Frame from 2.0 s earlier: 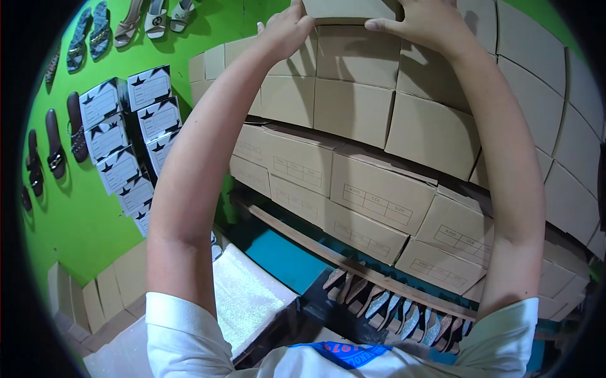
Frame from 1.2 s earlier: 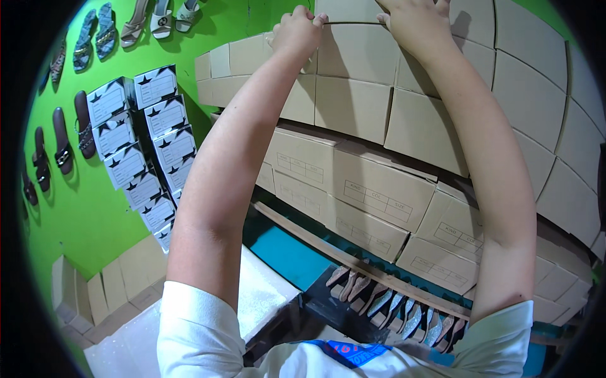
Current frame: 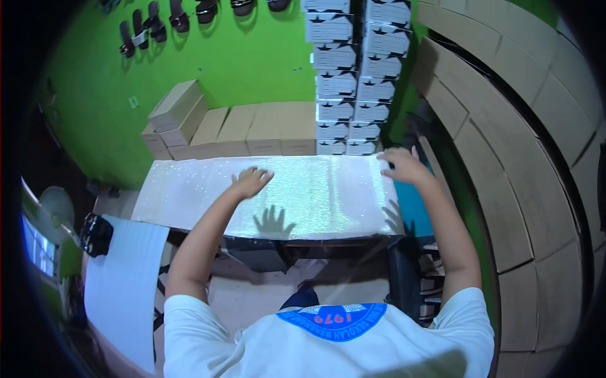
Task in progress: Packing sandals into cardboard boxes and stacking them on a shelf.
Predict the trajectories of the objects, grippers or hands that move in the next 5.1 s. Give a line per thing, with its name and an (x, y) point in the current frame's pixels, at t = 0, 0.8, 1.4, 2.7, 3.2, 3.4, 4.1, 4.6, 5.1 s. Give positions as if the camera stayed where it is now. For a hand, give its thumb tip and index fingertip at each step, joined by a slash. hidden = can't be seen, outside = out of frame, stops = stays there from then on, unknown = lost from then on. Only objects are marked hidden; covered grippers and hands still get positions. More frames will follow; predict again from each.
brown cardboard shoe box: (268, 128) (268, 128) (262, 140) (238, 201) (258, 212) (262, 216) stops
left hand: (274, 175)/(266, 173) (225, 165)/(222, 160) (239, 162)/(236, 141) (206, 214)/(189, 197) (210, 217)/(199, 208) (213, 216)/(203, 207) (218, 200)/(214, 181) (210, 199)/(207, 185) (214, 200)/(215, 190)
right hand: (384, 176)/(380, 159) (271, 166)/(272, 152) (251, 160)/(249, 142) (236, 168)/(243, 150) (265, 205)/(280, 191) (270, 210)/(284, 203) (274, 199)/(281, 179) (288, 191)/(294, 183) (286, 199)/(292, 186)

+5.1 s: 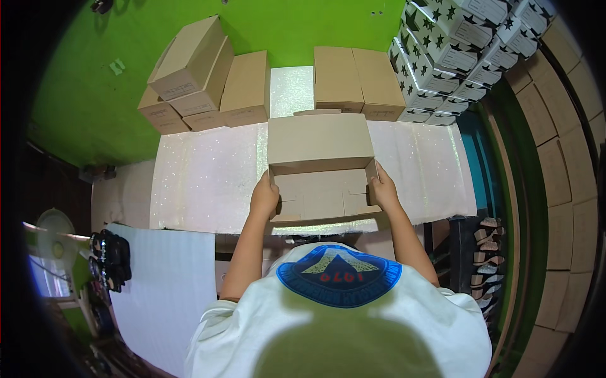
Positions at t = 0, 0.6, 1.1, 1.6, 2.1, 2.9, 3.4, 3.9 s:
left hand: (273, 185)/(269, 168) (303, 221)/(295, 201) (298, 225)/(300, 215) (299, 221)/(295, 216) (290, 222)/(287, 217) (289, 218)/(285, 214) (286, 210)/(281, 206) (297, 280)/(281, 261)
right hand: (372, 177)/(374, 160) (365, 217)/(364, 200) (358, 216)/(356, 207) (356, 215)/(359, 213) (364, 215)/(363, 208) (361, 211)/(361, 206) (358, 206)/(356, 194) (358, 266)/(359, 246)

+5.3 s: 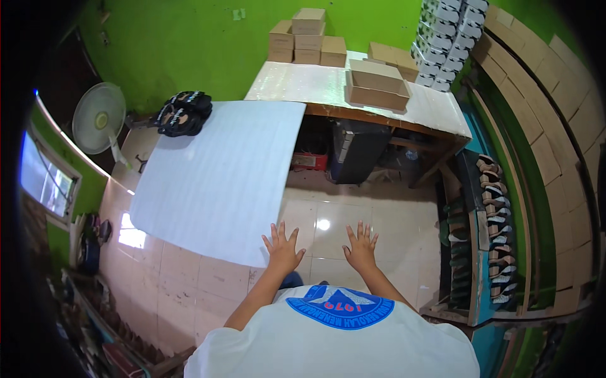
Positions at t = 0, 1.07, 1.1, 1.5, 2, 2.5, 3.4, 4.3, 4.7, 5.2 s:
black sandals with jeweled straps: (180, 119) (180, 119) (180, 119) (180, 119) (180, 124) (178, 124) (211, 156) (367, 166) (399, 142) (402, 107)
right hand: (344, 248)/(348, 225) (225, 215)/(222, 197) (224, 212)/(221, 194) (207, 177)/(208, 158) (198, 145)/(210, 120) (198, 143)/(207, 122) (244, 187)/(251, 155) (396, 203)/(413, 173) (425, 176)/(436, 150) (426, 129)/(428, 109)

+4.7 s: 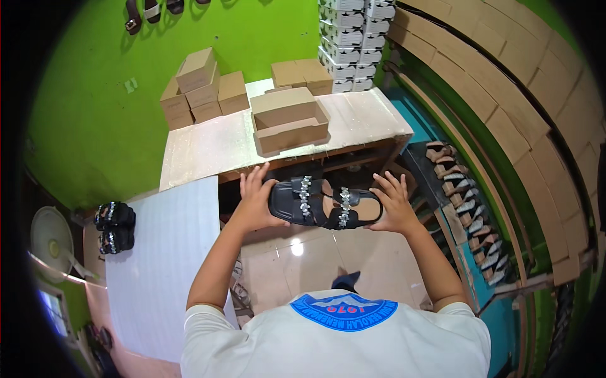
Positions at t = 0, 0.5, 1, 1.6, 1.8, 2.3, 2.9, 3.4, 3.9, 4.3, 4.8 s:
brown cardboard shoe box: (291, 127) (291, 127) (291, 127) (290, 128) (288, 127) (288, 130) (288, 127) (289, 108) (288, 123) (289, 128) (288, 130)
black sandals with jeweled straps: (325, 204) (320, 143) (290, 123) (288, 132) (288, 132) (288, 132) (288, 132) (288, 132) hidden hidden hidden
left hand: (285, 226)/(276, 182) (292, 166)/(276, 136) (269, 143)/(256, 125) (272, 156)/(252, 130) (273, 153)/(255, 131) (269, 151)/(253, 135) (252, 106)/(250, 116) (269, 98)/(261, 100) (287, 144)/(280, 128) (291, 153)/(281, 133) (265, 157)/(254, 142)
right hand: (368, 226)/(373, 193) (357, 157)/(353, 131) (321, 127)/(316, 110) (329, 147)/(328, 120) (320, 143)/(320, 122) (320, 140)/(319, 126) (299, 103)/(301, 90) (296, 95)/(293, 90) (301, 139)/(295, 133) (298, 147)/(291, 132) (322, 142)/(320, 124)

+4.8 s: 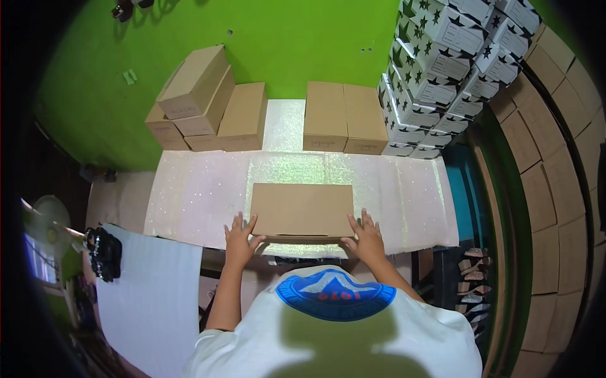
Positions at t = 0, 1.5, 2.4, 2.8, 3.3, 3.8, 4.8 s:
brown cardboard shoe box: (302, 211) (304, 200) (517, 161) hidden hidden hidden hidden
left hand: (263, 238)/(253, 213) (262, 222)/(262, 175) (435, 172)/(465, 92) unknown
right hand: (342, 239)/(349, 213) (343, 226)/(339, 186) (539, 203)/(572, 184) unknown

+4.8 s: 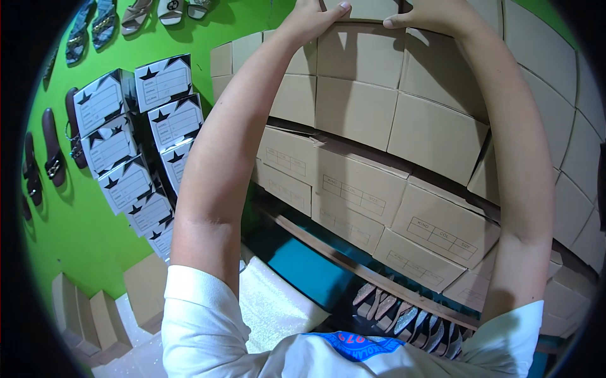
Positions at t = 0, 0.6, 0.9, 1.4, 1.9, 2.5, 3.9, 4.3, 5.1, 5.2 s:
brown cardboard shoe box: (367, 9) (366, 10) (368, 12) (356, 15) hidden hidden hidden hidden hidden hidden
brown cardboard shoe box: (147, 288) (147, 288) (147, 288) (147, 288) (147, 288) (147, 288) (184, 375) outside stops
left hand: (348, 3)/outside (353, 8)/outside (385, 44)/(353, 5) (382, 79)/(353, 32) (245, 343)/(228, 308) outside/(130, 364) outside/(145, 370) outside outside outside
right hand: (402, 32)/outside (393, 26)/outside (396, 32)/outside (398, 131)/(387, 83) (272, 296)/(244, 271) (168, 353)/(149, 337) outside/(206, 364) (218, 377)/(221, 363) (203, 357)/(205, 351) (200, 355)/(202, 347)

